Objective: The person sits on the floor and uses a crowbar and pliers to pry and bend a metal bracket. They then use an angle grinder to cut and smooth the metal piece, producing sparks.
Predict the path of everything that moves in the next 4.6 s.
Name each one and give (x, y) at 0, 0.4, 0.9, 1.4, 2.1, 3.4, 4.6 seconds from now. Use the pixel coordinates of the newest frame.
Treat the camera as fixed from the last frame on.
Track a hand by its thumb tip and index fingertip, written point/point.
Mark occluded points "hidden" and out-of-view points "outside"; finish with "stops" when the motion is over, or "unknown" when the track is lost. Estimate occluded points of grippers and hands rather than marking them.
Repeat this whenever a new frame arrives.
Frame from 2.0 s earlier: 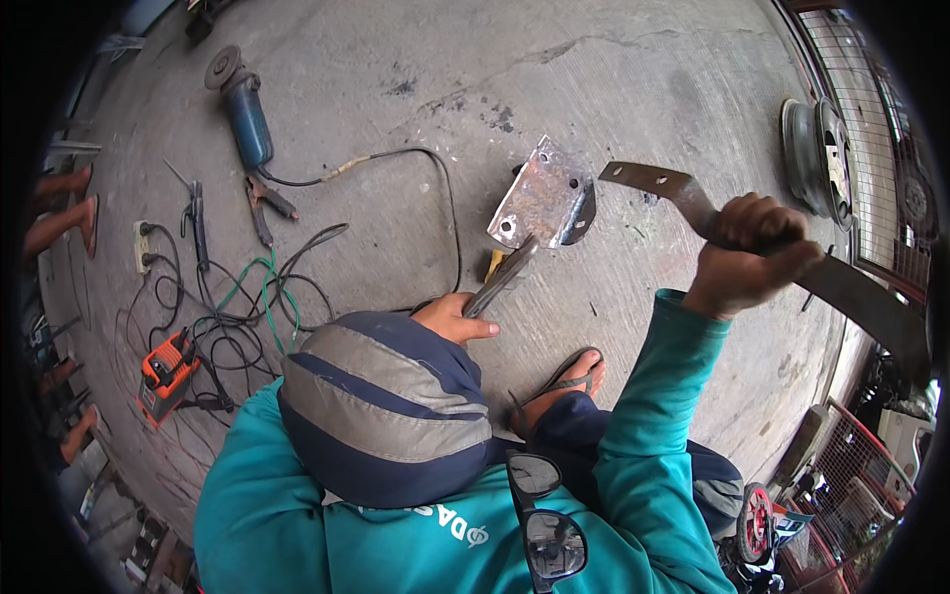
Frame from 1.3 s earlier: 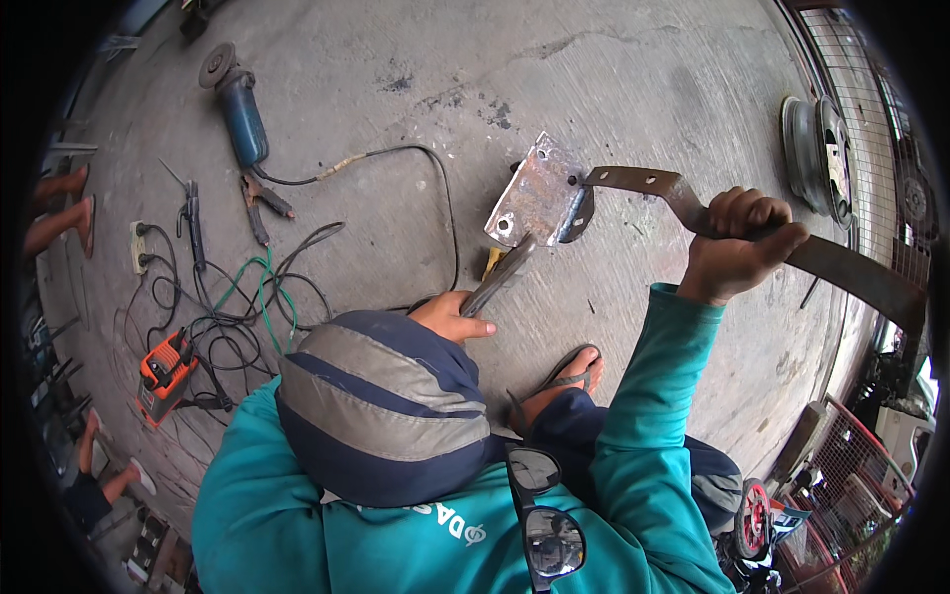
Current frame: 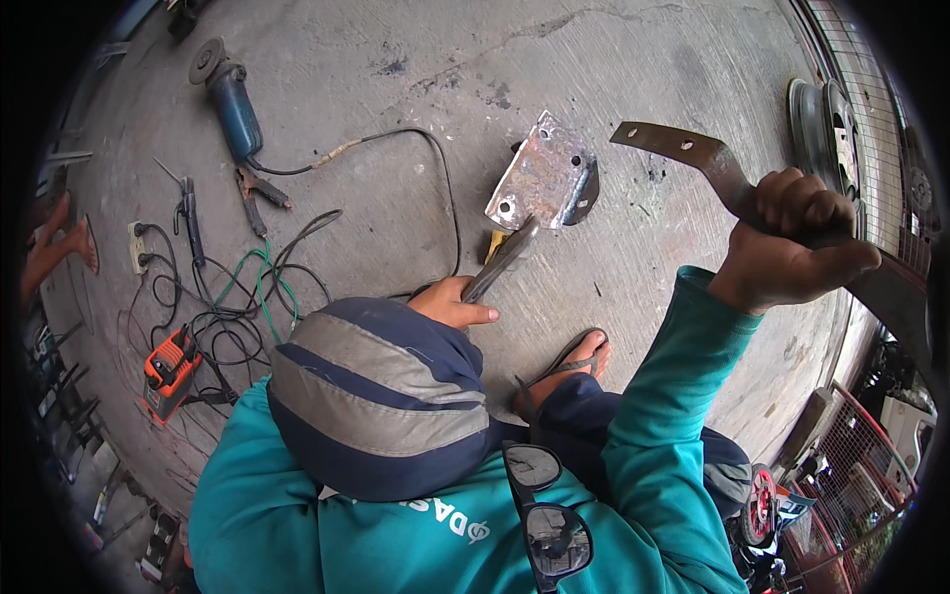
long bent flat steel bar: (802, 230) (799, 232) (766, 202) (790, 205) (772, 172) (759, 180) (753, 178)
right hand: (875, 261)/(804, 220) (868, 253)/(793, 206) (812, 195)/(753, 182) (844, 199)/(787, 193) (818, 146)/(766, 148) (806, 160)/(748, 162) (803, 164)/(743, 165)

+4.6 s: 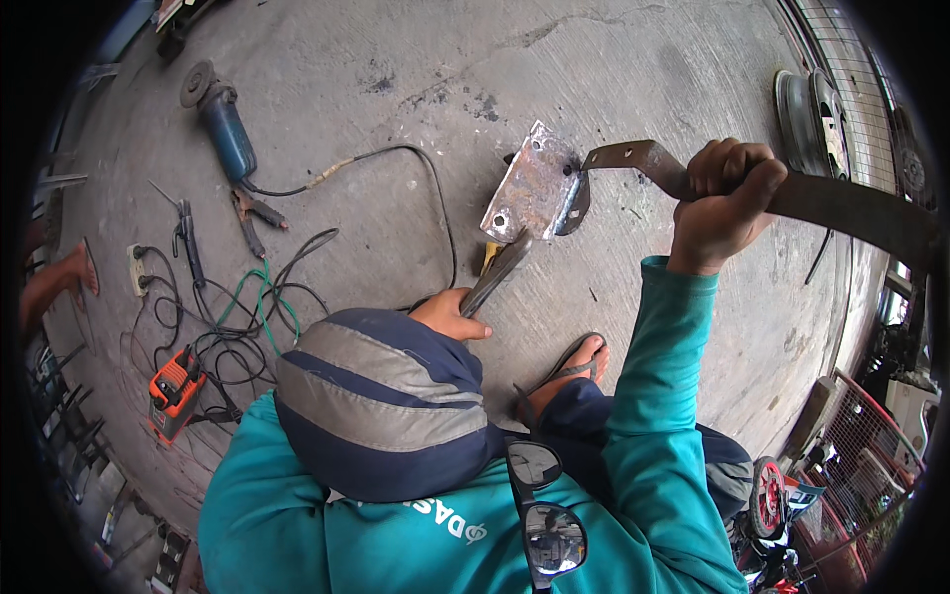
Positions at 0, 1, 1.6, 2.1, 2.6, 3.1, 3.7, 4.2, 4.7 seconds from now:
long bent flat steel bar: (739, 186) (781, 212) (743, 230) (785, 280) (764, 260) (780, 273) (757, 257) (745, 262) (759, 258)
locking pliers: (497, 273) (497, 276) (512, 262) (517, 276) (522, 280) (509, 279) (506, 279) stops
welded metal bracket with holes: (536, 187) (539, 189) (565, 179) (560, 175) (565, 178) (548, 179) (542, 180) stops
left hand: (491, 332)/(476, 321) (485, 334)/(477, 313) (500, 309)/(476, 281) (511, 319)/(506, 308) (519, 317)/(511, 323) (515, 326)/(508, 316) (508, 330)/(506, 313) stops
right hand: (789, 171)/(730, 171) (853, 218)/(775, 188) (762, 218)/(724, 207) (816, 317)/(775, 263) (792, 280)/(744, 240) (810, 317)/(770, 258) (783, 277)/(738, 241) (777, 291)/(732, 250) (793, 288)/(747, 244)

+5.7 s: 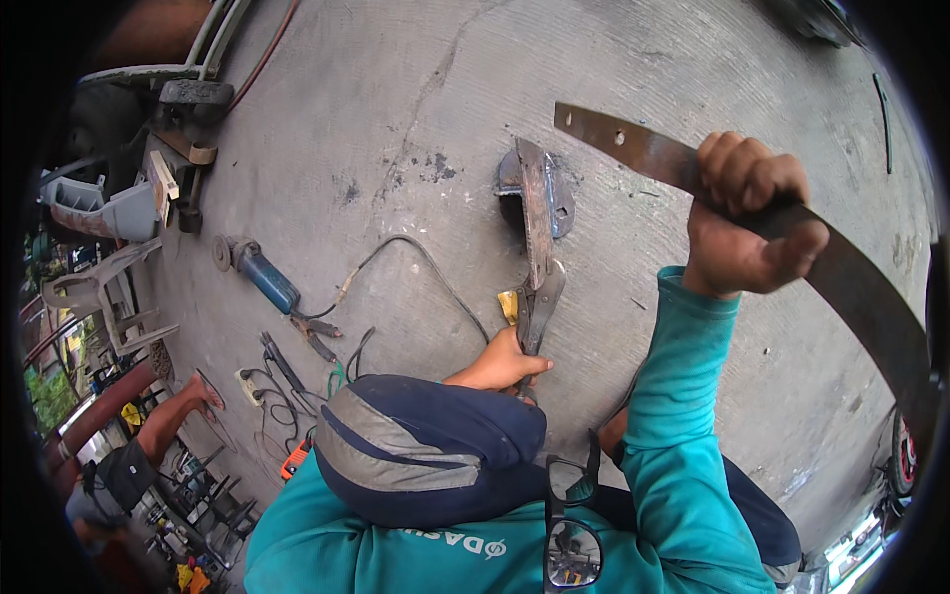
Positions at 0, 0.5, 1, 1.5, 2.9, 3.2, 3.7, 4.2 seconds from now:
long bent flat steel bar: (764, 211) (724, 188) (754, 198) (727, 186) (762, 213) (801, 227) (746, 222) (756, 228)
locking pliers: (536, 312) (536, 312) (532, 310) (533, 309) (516, 316) (499, 317) (499, 316) (511, 320)
welded metal bracket with holes: (534, 200) (535, 203) (532, 198) (533, 199) (542, 211) (525, 214) (520, 215) (533, 214)
left hand: (548, 366)/(547, 347) (545, 363)/(543, 343) (545, 362)/(540, 350) (545, 360)/(542, 344) (509, 375)/(510, 355) (491, 383)/(496, 368) (494, 380)/(498, 372) (505, 383)/(507, 366)
right hand: (828, 243)/(750, 199) (744, 177)/(696, 176) (809, 209)/(735, 183) (756, 173)/(699, 175) (804, 194)/(729, 192) (896, 228)/(781, 196) (796, 205)/(711, 204) (810, 217)/(734, 204)

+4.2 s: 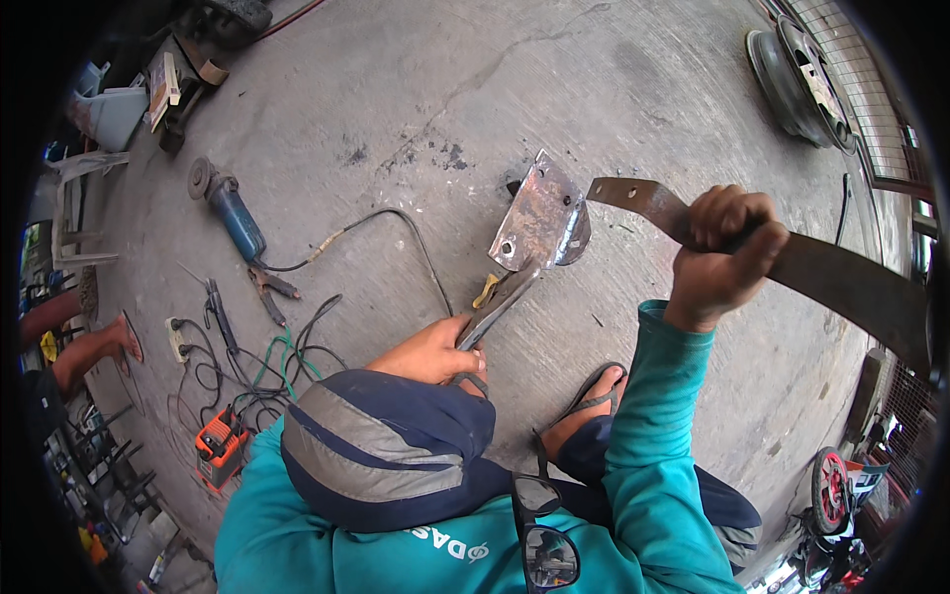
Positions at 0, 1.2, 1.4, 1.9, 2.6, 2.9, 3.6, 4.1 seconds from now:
long bent flat steel bar: (747, 242) (785, 241) (739, 211) (753, 226) (771, 241) (768, 228) (767, 218) (787, 243)
locking pliers: (497, 306) (500, 304) (499, 303) (500, 304) (500, 253) stops
welded metal bracket with holes: (540, 215) (543, 213) (543, 212) (543, 213) (570, 190) stops
left hand: (483, 364)/(482, 351) (487, 365)/(487, 351) (487, 367)/(488, 352) (482, 362)/(484, 336) (461, 317)/(473, 286) (473, 315)/(485, 282) (480, 317)/(484, 283) (477, 322)/(478, 282)
right hand: (785, 234)/(730, 229) (838, 229)/(777, 238) (775, 188)/(726, 201) (781, 197)/(735, 209) (801, 227)/(749, 226) (795, 222)/(742, 219) (795, 215)/(745, 214) (817, 233)/(765, 228)

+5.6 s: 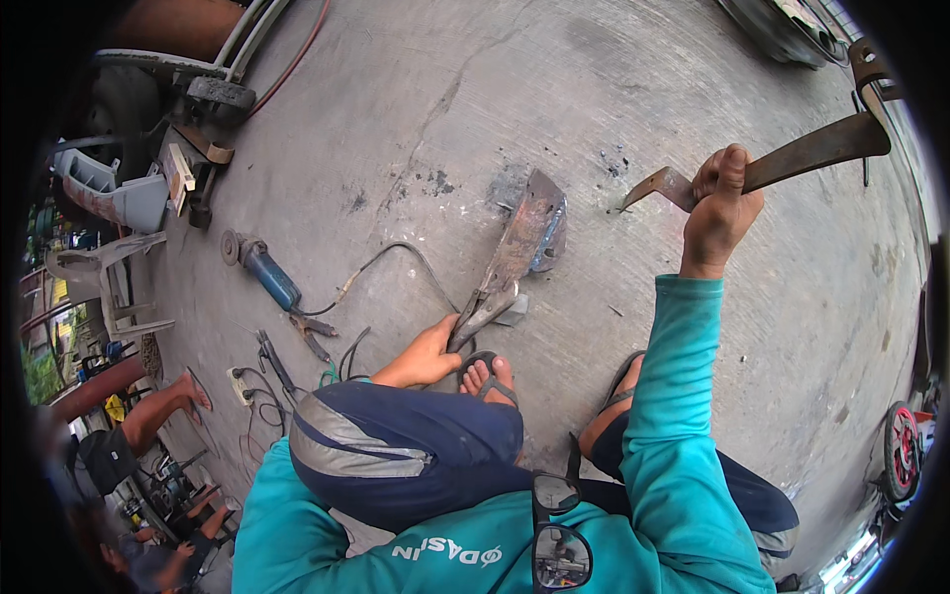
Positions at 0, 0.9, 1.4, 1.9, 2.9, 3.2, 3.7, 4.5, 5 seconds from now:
long bent flat steel bar: (750, 174) (738, 187) (693, 184) (674, 174) (667, 153) (668, 138) (633, 148) stops
locking pliers: (484, 310) (487, 310) (498, 311) (515, 312) (521, 308) stops
welded metal bracket with holes: (530, 229) (519, 219) (522, 216) stops
left hand: (456, 356)/(461, 319) (472, 362)/(474, 340) (484, 364)/(483, 344) (510, 365)/(510, 346) (519, 359)/(522, 340) (523, 358)/(523, 337) (523, 355)/(524, 329) stops
right hand: (740, 146)/(712, 170) (731, 153)/(716, 174) (745, 162)/(692, 183) (715, 151)/(664, 168) (717, 116)/(656, 141) (724, 117)/(656, 134) (676, 122)/(639, 147) (623, 128)/(614, 150) (651, 121)/(624, 140)

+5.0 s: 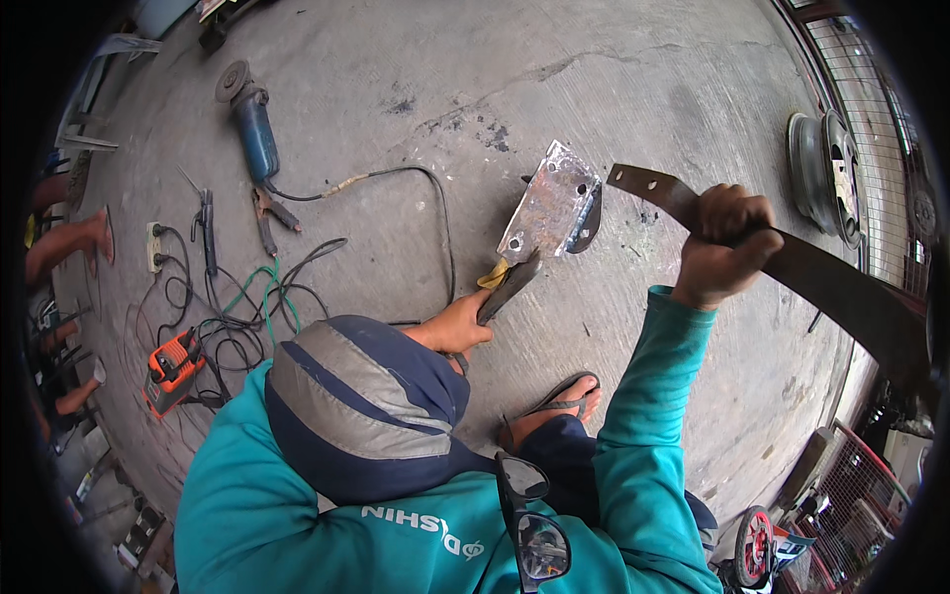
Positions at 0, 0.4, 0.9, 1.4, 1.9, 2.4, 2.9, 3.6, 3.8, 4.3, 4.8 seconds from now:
long bent flat steel bar: (750, 241) (756, 242) (765, 257) (739, 239) (750, 238) (778, 253) (757, 246) (765, 248) (739, 242) (742, 233) (755, 239)
right hand: (786, 248)/(735, 229) (792, 249)/(739, 230) (793, 268)/(738, 236) (766, 243)/(717, 225) (791, 254)/(736, 229) (816, 275)/(756, 236) (797, 263)/(739, 228) (798, 266)/(740, 228) (770, 255)/(719, 228) (776, 254)/(725, 224) (792, 261)/(738, 226)

